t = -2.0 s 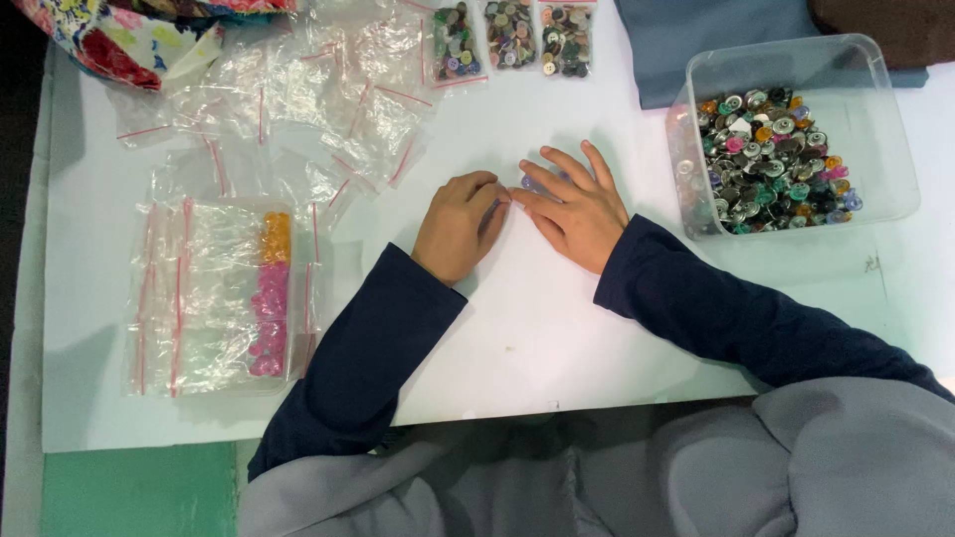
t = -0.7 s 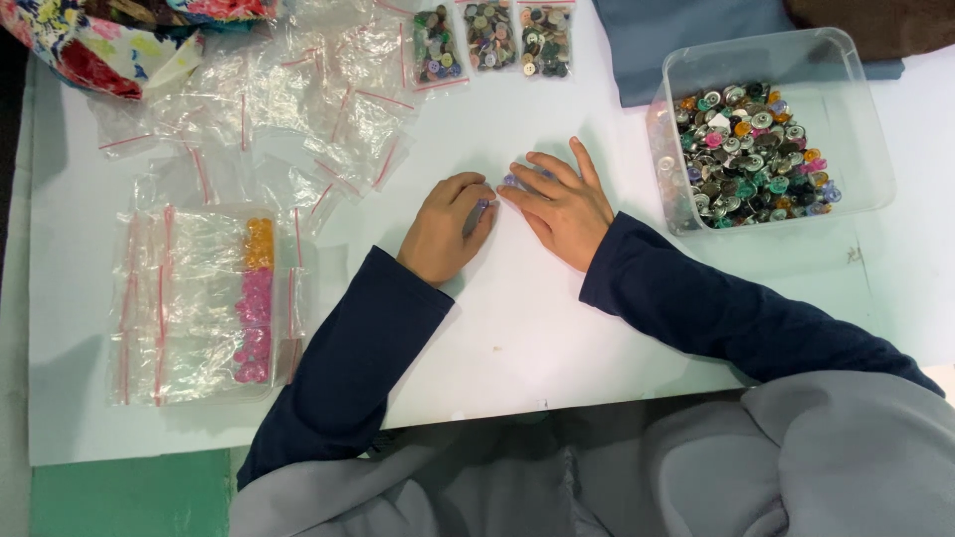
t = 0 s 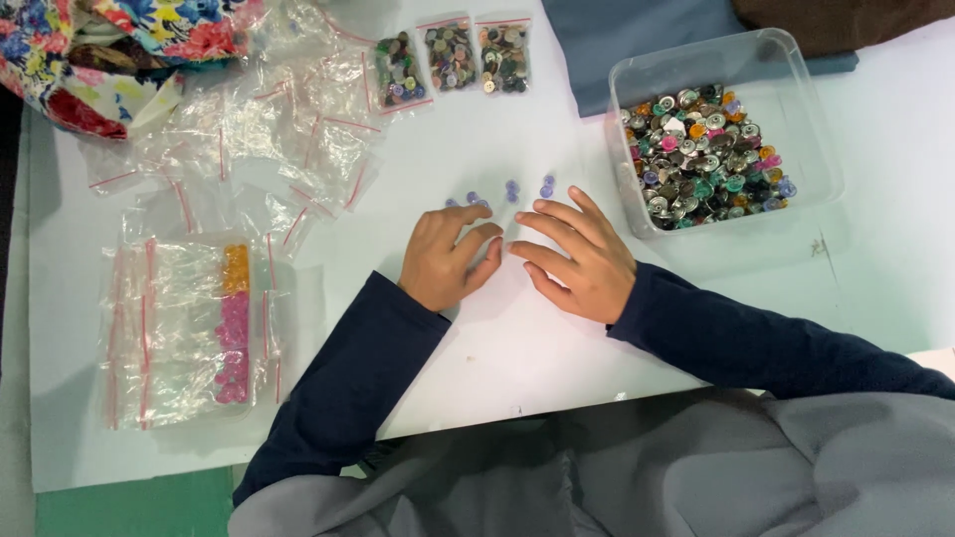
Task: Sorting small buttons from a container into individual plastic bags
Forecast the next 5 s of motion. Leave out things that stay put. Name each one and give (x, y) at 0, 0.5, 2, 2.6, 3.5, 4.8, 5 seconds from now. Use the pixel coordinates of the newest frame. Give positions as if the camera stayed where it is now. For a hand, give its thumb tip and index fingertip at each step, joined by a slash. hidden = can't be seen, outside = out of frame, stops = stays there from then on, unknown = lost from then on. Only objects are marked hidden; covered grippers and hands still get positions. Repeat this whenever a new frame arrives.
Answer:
translucent purple buttons: hidden (737, 103) hidden hidden (550, 167) (404, 229) (405, 226)
left hand: (497, 238)/(500, 230) (657, 188)/(662, 175) (654, 159)/(659, 166) (694, 128)/(708, 121) (514, 206)/(506, 197) (429, 246)/(393, 222) (428, 242)/(399, 206)
right hand: (524, 260)/(510, 246) (748, 121)/(721, 83) (740, 107)/(709, 97) (700, 139)/(690, 136) (549, 176)/(543, 166) (427, 218)/(424, 219) (410, 199)/(408, 196)

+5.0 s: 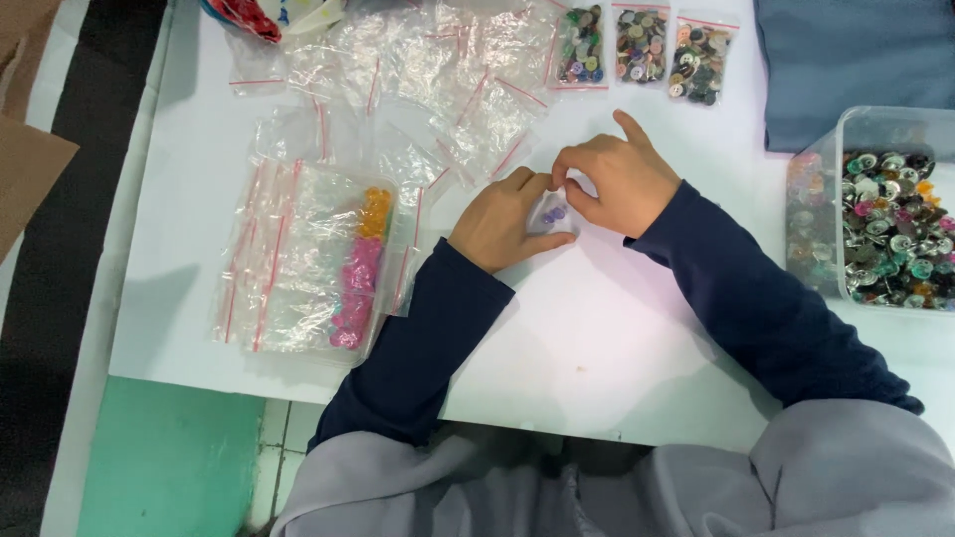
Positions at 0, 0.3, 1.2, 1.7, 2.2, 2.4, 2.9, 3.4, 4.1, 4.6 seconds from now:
small clear zip bag with red seal: (489, 131) (489, 131) (500, 137) (520, 155) (570, 156) (574, 172) (580, 201) (567, 229) (562, 226) (554, 231)
left hand: (571, 238)/(552, 192) (564, 220)/(553, 196) (512, 178)/(508, 163) (548, 191)/(535, 131) (565, 199)/(528, 139) (553, 191)/(550, 179) (508, 165)/(550, 155) (560, 185)/(581, 194) (575, 200)/(577, 189) (573, 177)/(604, 192)
right hand: (567, 188)/(566, 184) (543, 158)/(514, 133) (554, 165)/(534, 157) (564, 149)/(578, 104) (603, 168)/(593, 170) (624, 175)/(616, 134) (617, 173)/(603, 159) (600, 184)/(598, 146) (599, 203)/(600, 193) (603, 218)/(608, 219)

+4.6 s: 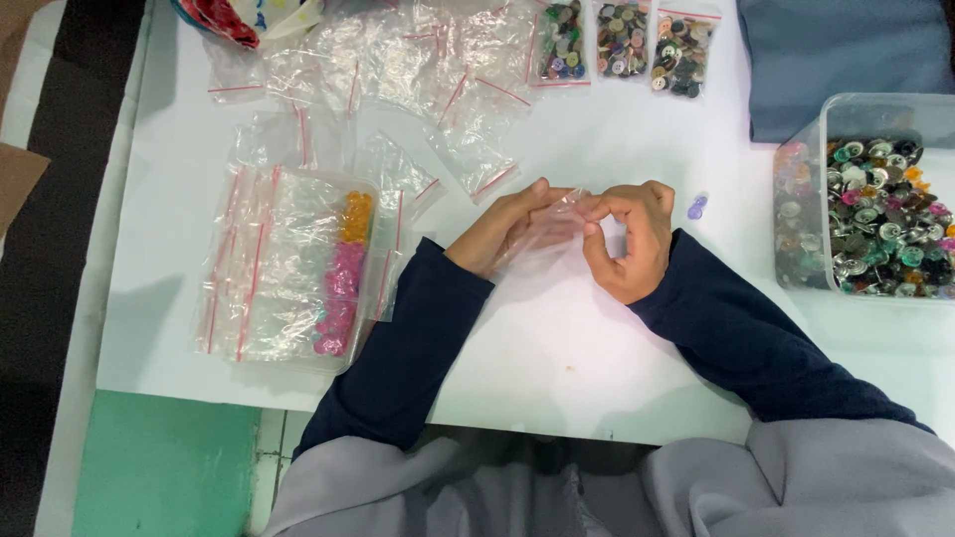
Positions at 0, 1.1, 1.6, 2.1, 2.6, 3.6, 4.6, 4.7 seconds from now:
small clear zip bag with red seal: (540, 233) (479, 169) (529, 210) (543, 233) (537, 206) (554, 239) (547, 217) (554, 229)
translucent purple buttons: hidden hidden (606, 172) (582, 197) (527, 243) (533, 270) hidden hidden
translucent purple buttons: (584, 209) (584, 209) (584, 209) (584, 209) (584, 209) (601, 199) hidden hidden
translucent purple buttons: (620, 213) (620, 213) (620, 213) (620, 213) (620, 213) (620, 213) (621, 194) (621, 192)
left hand: (556, 178)/(590, 192) (437, 130)/(499, 120) (513, 148)/(558, 165) (566, 188)/(585, 206) (525, 154)/(569, 162) (571, 197)/(588, 223) (532, 163)/(580, 177) (554, 183)/(591, 203)
right hand: (588, 218)/(593, 219) (541, 230)/(520, 218) (601, 181)/(611, 159) (592, 199)/(582, 183) (613, 192)/(592, 175) (598, 210)/(604, 195) (612, 213)/(601, 210) (619, 207)/(621, 199)

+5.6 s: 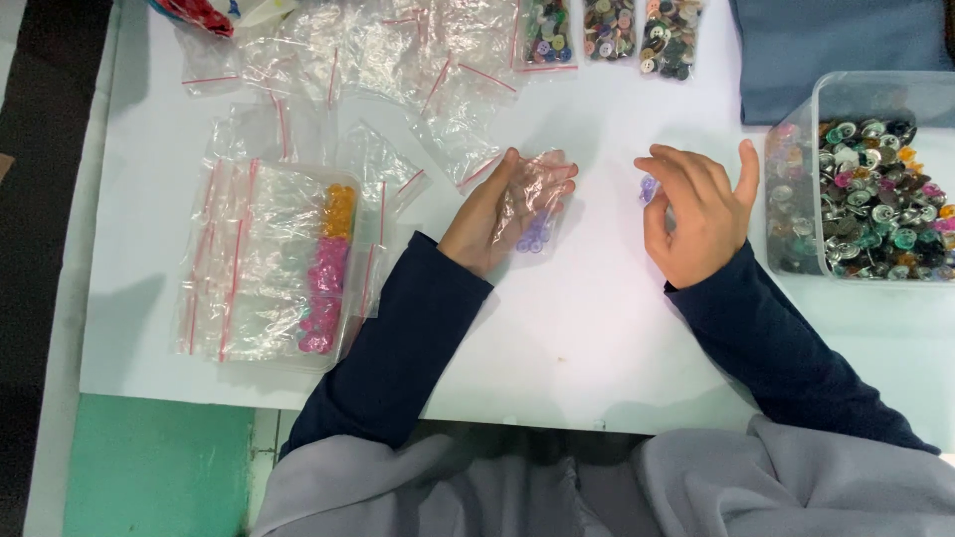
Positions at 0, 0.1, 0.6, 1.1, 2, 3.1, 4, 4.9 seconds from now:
small clear zip bag with red seal: (534, 204) (536, 206) (550, 232) (563, 254) (541, 216) (554, 200) (612, 187) (592, 155)
translucent purple buttons: (648, 188) (646, 194) (624, 204) (603, 232) hidden hidden hidden hidden
translucent purple buttons: (688, 193) (688, 193) (688, 193) (688, 193) (667, 201) hidden hidden hidden
left hand: (513, 150)/(560, 158) (516, 150)/(561, 159) (557, 184)/(590, 203) (585, 209)/(605, 238) (526, 157)/(573, 171) (518, 156)/(580, 167) (582, 213)/(582, 203) (564, 182)/(565, 175)
right hand: (663, 186)/(638, 167) (656, 197)/(639, 176) (624, 205)/(622, 196) (616, 232)/(612, 203) (665, 204)/(652, 195) (612, 232)/(612, 203) (618, 215)/(620, 214) (590, 202)/(591, 199)

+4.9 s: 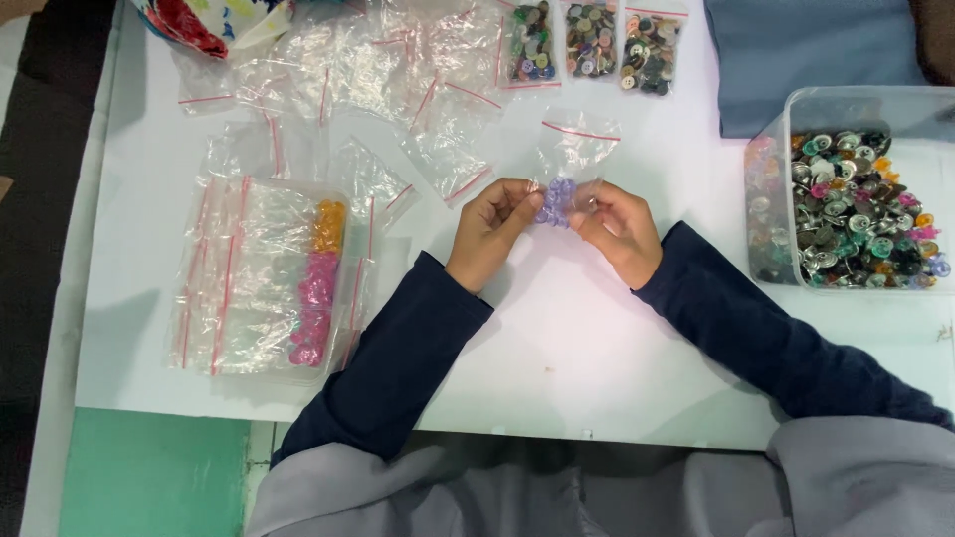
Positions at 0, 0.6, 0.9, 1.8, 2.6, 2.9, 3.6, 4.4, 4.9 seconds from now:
small clear zip bag with red seal: (570, 170) (584, 182) (583, 189) (586, 190) (585, 192) (583, 194) (579, 182) stops
left hand: (543, 196)/(544, 189) (565, 236)/(556, 218) (556, 231)/(553, 216) (563, 234)/(549, 220) (558, 237)/(556, 221) (558, 229)/(558, 219) (550, 219)/(549, 206) (551, 215)/(542, 220) (555, 217)/(547, 208)

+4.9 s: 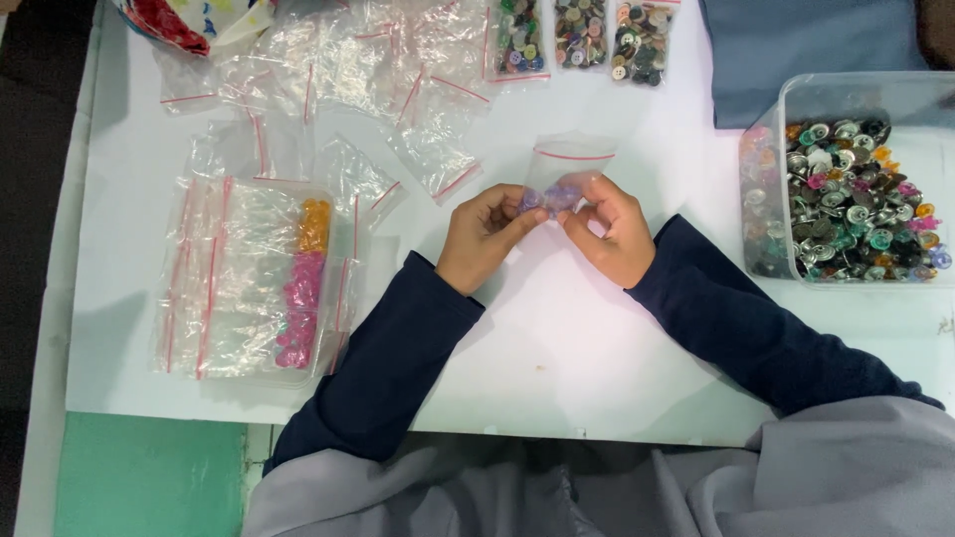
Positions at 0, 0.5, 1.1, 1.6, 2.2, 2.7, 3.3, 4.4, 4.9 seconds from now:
small clear zip bag with red seal: (564, 176) (552, 167) (544, 172) (539, 176) (553, 166) (558, 168) (552, 179) (577, 183) (582, 198)
left hand: (545, 212)/(537, 203) (546, 214)/(533, 205) (542, 226)/(532, 198) (546, 233)/(539, 214) (545, 221)/(539, 204) (544, 220)/(539, 204) (532, 210)/(531, 198) (552, 238)/(535, 208) (540, 227)/(534, 216)

